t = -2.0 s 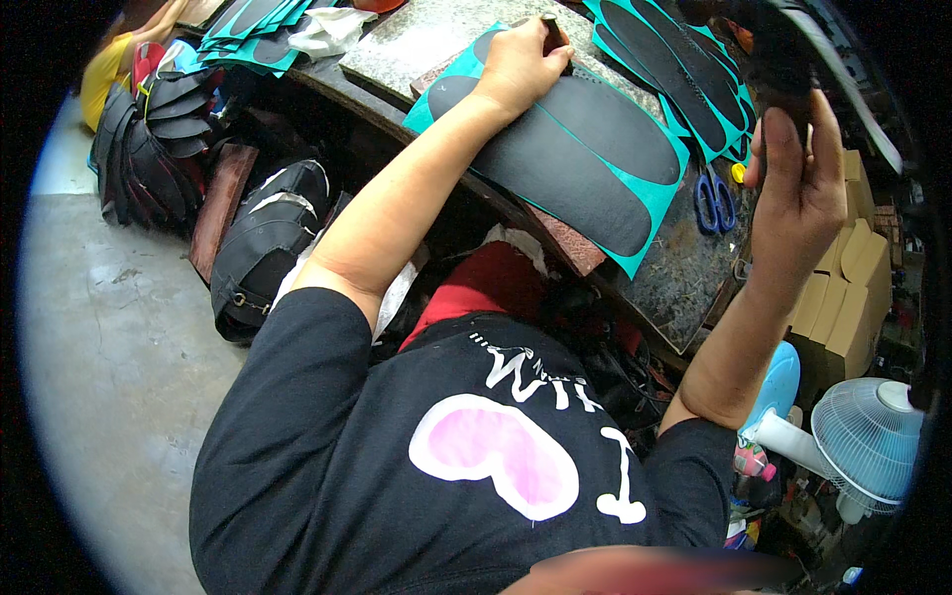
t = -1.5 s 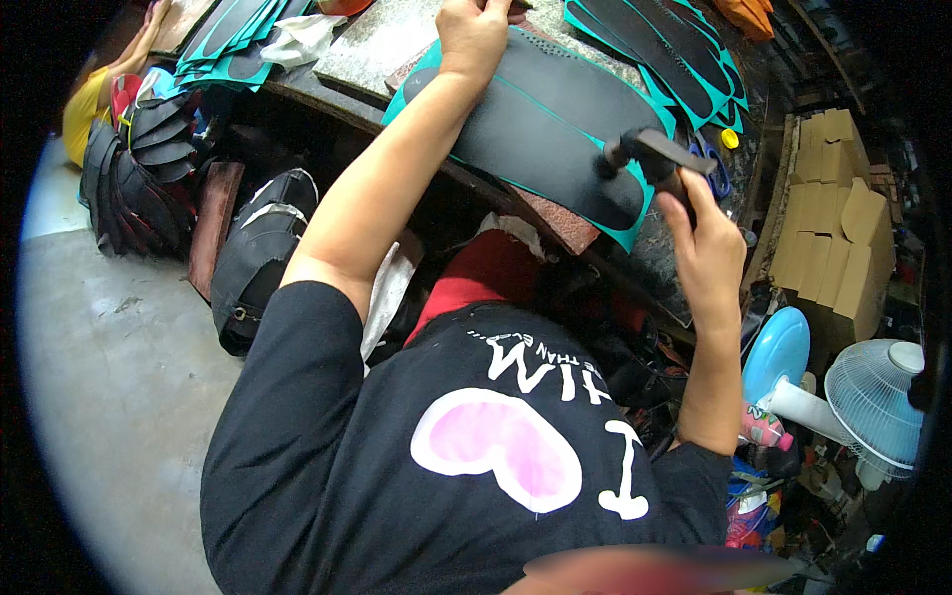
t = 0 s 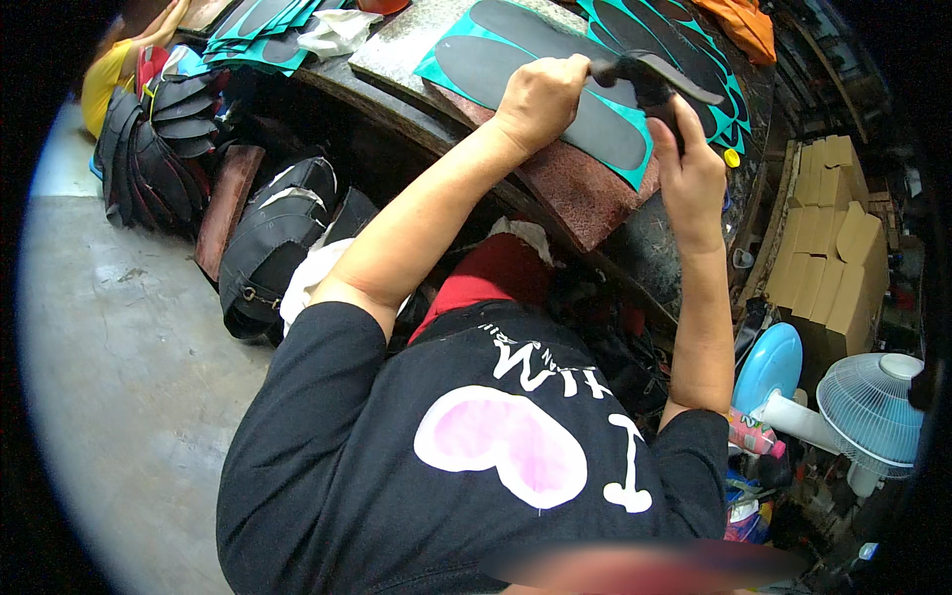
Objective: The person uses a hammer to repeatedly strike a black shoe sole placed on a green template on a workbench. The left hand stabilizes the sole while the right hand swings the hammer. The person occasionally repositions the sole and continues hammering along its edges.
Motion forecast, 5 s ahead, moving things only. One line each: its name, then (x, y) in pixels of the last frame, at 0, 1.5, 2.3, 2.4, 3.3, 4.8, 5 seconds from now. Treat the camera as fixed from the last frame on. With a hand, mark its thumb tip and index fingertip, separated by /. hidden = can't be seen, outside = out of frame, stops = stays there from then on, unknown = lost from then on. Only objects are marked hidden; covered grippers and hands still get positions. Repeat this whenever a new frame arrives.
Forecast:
black claw hammer: (653, 89) (680, 130) (714, 113) (734, 113) (691, 134) (665, 166) (666, 167)
small metal hole punch: (583, 70) (545, 53) (561, 61) (563, 62) (584, 70) (577, 70) (563, 62)
left hand: (578, 74)/(571, 65) (563, 58)/(556, 56) (576, 68)/(568, 62) (579, 72)/(570, 64) (599, 83)/(591, 72) (593, 81)/(585, 74) (579, 70)/(572, 63)
right hand: (654, 116)/(676, 90) (681, 160)/(695, 142) (710, 156)/(730, 135) (723, 159)/(745, 137) (694, 160)/(709, 145) (666, 191)/(680, 176) (665, 190)/(681, 175)

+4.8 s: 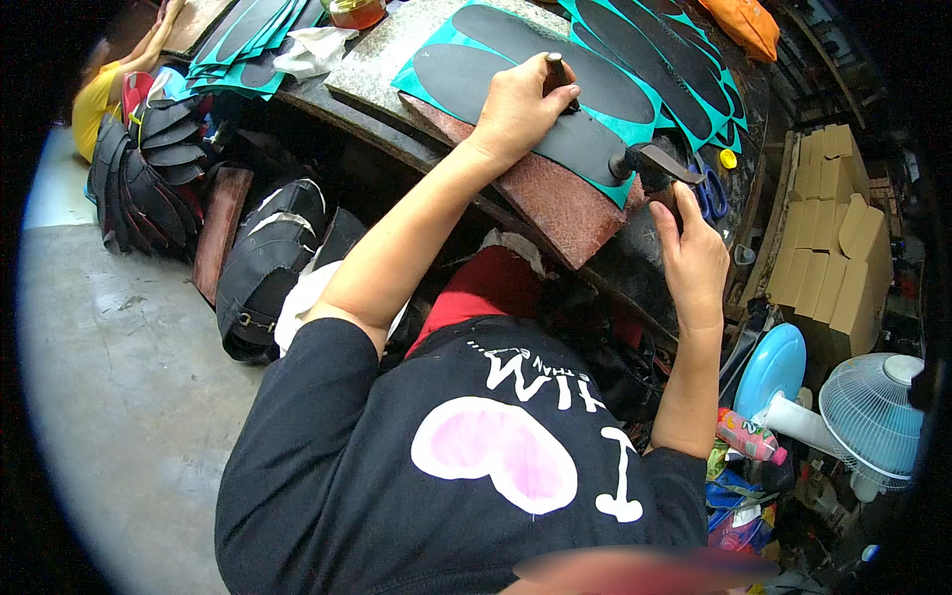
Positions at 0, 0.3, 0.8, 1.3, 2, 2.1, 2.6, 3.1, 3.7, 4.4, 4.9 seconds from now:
black claw hammer: (656, 176) (657, 176) (657, 175) (657, 174) (759, 46) (753, 43) (644, 103) (762, 99) (727, 91) (733, 120) (790, 151)
small metal hole punch: (559, 77) (544, 69) (532, 60) (560, 77) (504, 51) (504, 51) (508, 54) (515, 58) (529, 62) (565, 78) (566, 79)
left hand: (576, 88)/(568, 80) (561, 77)/(553, 70) (552, 71)/(546, 64) (573, 82)/(566, 75) (524, 55)/(519, 51) (526, 57)/(521, 52) (525, 55)/(518, 54) (531, 63)/(522, 59) (543, 68)/(536, 61) (574, 89)/(565, 75) (578, 90)/(572, 77)
right hand: (657, 203)/(673, 184) (656, 202)/(674, 183) (656, 201)/(675, 182) (658, 202)/(673, 185) (736, 106)/(762, 54) (729, 104)/(757, 53) (646, 127)/(664, 111) (727, 149)/(761, 106) (713, 147)/(735, 116) (694, 154)/(719, 129) (755, 193)/(783, 164)

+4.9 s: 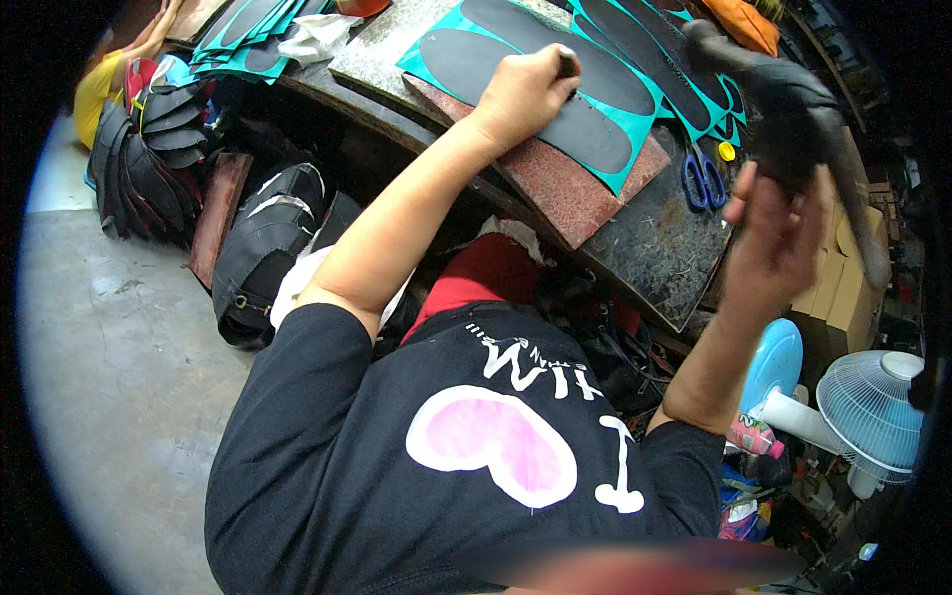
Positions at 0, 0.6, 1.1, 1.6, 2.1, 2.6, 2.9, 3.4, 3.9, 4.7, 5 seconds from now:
black claw hammer: (785, 134) (724, 131) (687, 115) (730, 74) (774, 98) (748, 93) (666, 110) (681, 112) (685, 136) (657, 147) (795, 112)
small metal hole punch: (567, 67) (596, 86) (515, 50) (542, 51) (541, 55) (545, 60) (570, 68) (603, 86) (531, 50) (520, 53) (543, 58)
left hand: (579, 78)/(573, 65) (597, 97)/(589, 86) (532, 55)/(526, 52) (553, 61)/(544, 50) (556, 66)/(549, 57) (559, 69)/(553, 59) (578, 78)/(570, 62) (599, 103)/(591, 90) (547, 56)/(549, 56) (536, 58)/(532, 55) (555, 71)/(549, 59)
right hand: (752, 173)/(778, 146) (710, 158)/(730, 126) (690, 148)/(707, 125) (700, 116)/(729, 88) (745, 136)/(767, 110) (732, 148)/(751, 124) (666, 140)/(685, 120) (672, 148)/(692, 130) (687, 163)/(699, 145) (661, 168)/(675, 149) (743, 139)/(768, 102)

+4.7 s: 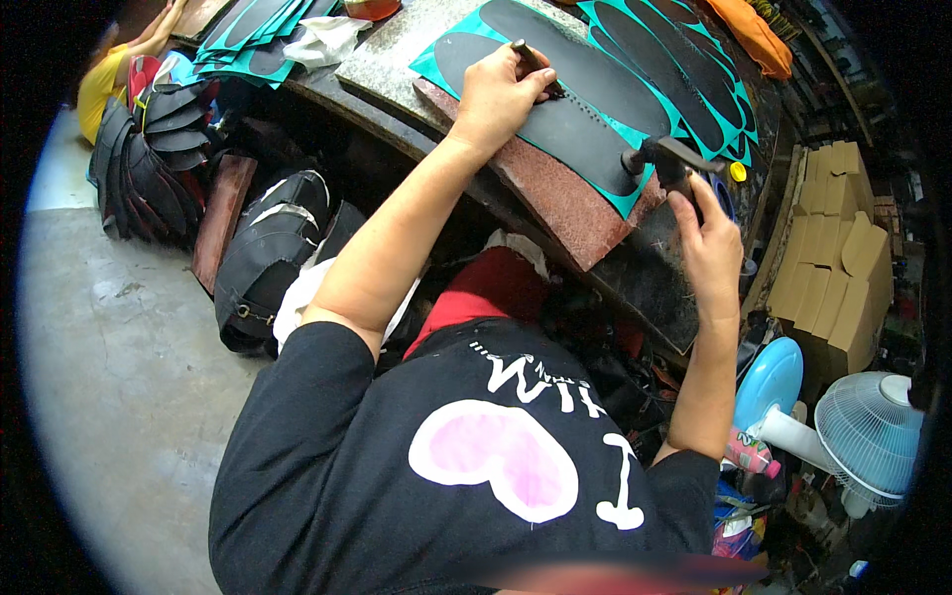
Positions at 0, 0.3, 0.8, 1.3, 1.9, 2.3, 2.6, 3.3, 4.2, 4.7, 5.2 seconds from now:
black claw hammer: (671, 170) (818, 151) (773, 129) (748, 131) (706, 151) (785, 122) (675, 127) (700, 148) (693, 215) (699, 265) (735, 318)
small metal hole punch: (534, 65) (558, 71) (550, 71) (556, 74) (532, 48) (541, 67) (554, 65) (525, 58) (451, 16) outside (745, 133)
green sheet with two black soles: (553, 98) (553, 98) (553, 98) (553, 98) (553, 98) (553, 98) (553, 98) (553, 98) (562, 100) (617, 29) (658, 37)
left hand: (551, 72)/(546, 67) (570, 86)/(564, 73) (567, 82)/(560, 70) (574, 83)/(569, 78) (549, 55)/(544, 49) (561, 77)/(552, 72) (569, 79)/(564, 74) (547, 61)/(543, 62) (484, 27)/(480, 25) outside (742, 146)/(741, 132)
right hand: (675, 192)/(688, 171) (764, 177)/(791, 138) (748, 176)/(767, 149) (740, 181)/(756, 156) (707, 183)/(721, 164) (752, 168)/(769, 141) (676, 155)/(695, 135) (697, 179)/(714, 161) (691, 235)/(701, 221) (692, 285)/(703, 272) (724, 338)/(740, 326)

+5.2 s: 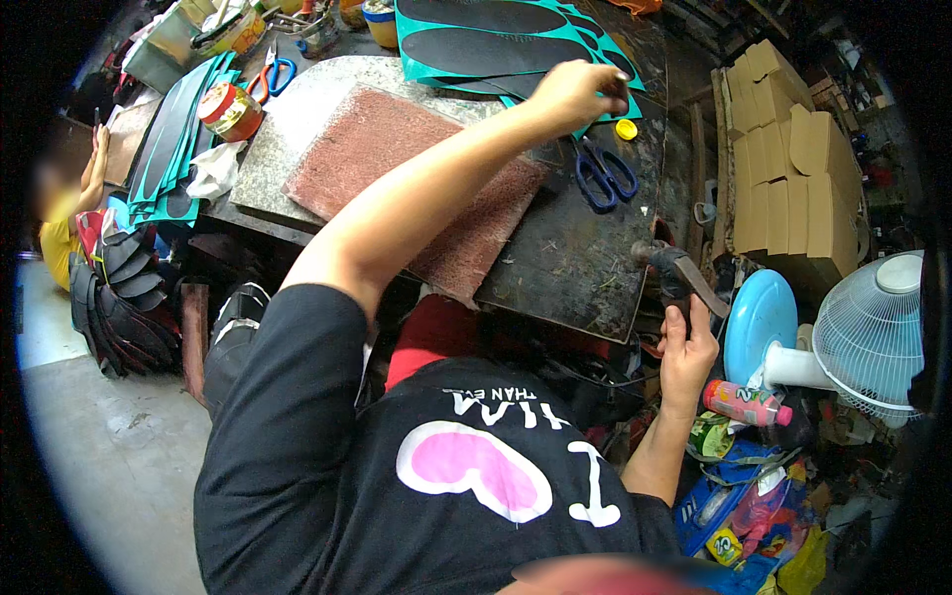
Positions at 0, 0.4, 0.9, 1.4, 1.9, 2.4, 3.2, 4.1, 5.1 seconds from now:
black claw hammer: (675, 283) (689, 298) (535, 192) (525, 183) (520, 180) (575, 169) (594, 184) (566, 128) (500, 92)
small metal hole punch: (617, 86) (639, 84) (186, 139) (151, 168) (149, 182) (146, 213) (300, 173) (360, 100) (384, 97)
green sheet with two black soles: (171, 137) (171, 137) (171, 137) (172, 136) (170, 140) (173, 173) (421, 206) (411, 208) (411, 208)
left hand: (619, 102)/(613, 87) (641, 106)/(633, 91) (202, 138)/(202, 145) (177, 159)/(147, 174) (160, 167)/(144, 160) (157, 198)/(157, 194) (334, 200)/(305, 186) (377, 100)/(376, 97) (402, 95)/(396, 97)
right hand: (668, 309)/(686, 288) (682, 320)/(693, 304) (558, 218)/(560, 191) (538, 205)/(539, 178) (534, 201)/(533, 176) (585, 200)/(587, 181) (568, 227)/(578, 209) (570, 166)/(569, 151) (507, 124)/(524, 86)

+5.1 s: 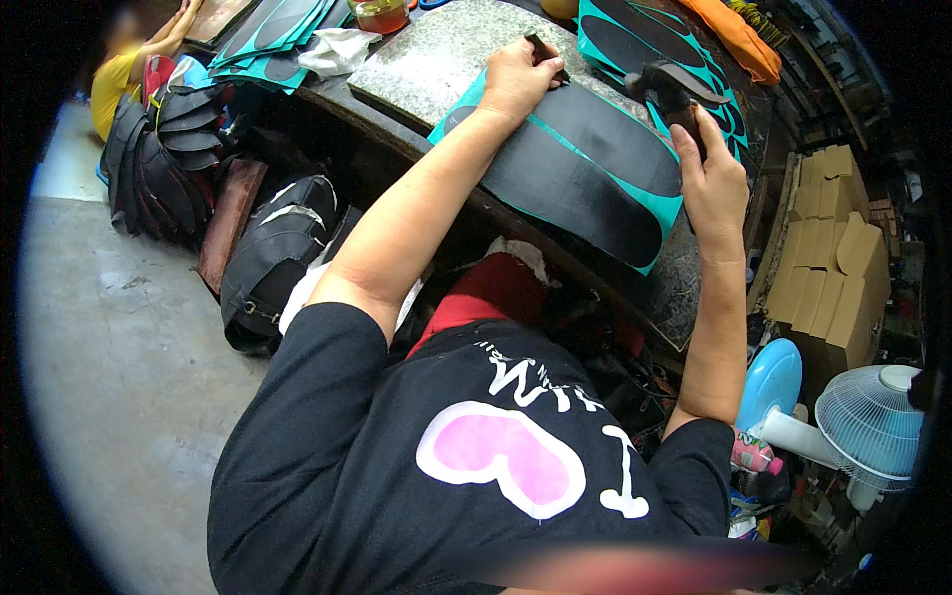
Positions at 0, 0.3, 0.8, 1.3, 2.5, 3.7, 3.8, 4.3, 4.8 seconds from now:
black claw hammer: (674, 101) (690, 65) (744, 79) (751, 82) (701, 104) (651, 104) (670, 105) (694, 107) (667, 105)
small metal hole punch: (544, 55) (582, 64) (572, 62) (575, 64) (631, 92) (556, 55) (550, 55) (556, 54) (608, 78)
left hand: (564, 61)/(554, 60) (582, 77)/(573, 66) (587, 73)/(577, 63) (590, 77)/(583, 69) (623, 102)/(618, 90) (569, 66)/(565, 61) (566, 63)/(562, 61) (579, 65)/(577, 62) (596, 81)/(598, 70)
right hand: (673, 128)/(690, 105) (670, 109)/(689, 79) (711, 120)/(732, 90) (731, 132)/(748, 104) (698, 145)/(715, 126) (654, 121)/(675, 102) (673, 129)/(691, 108) (689, 131)/(706, 110) (670, 126)/(689, 110)

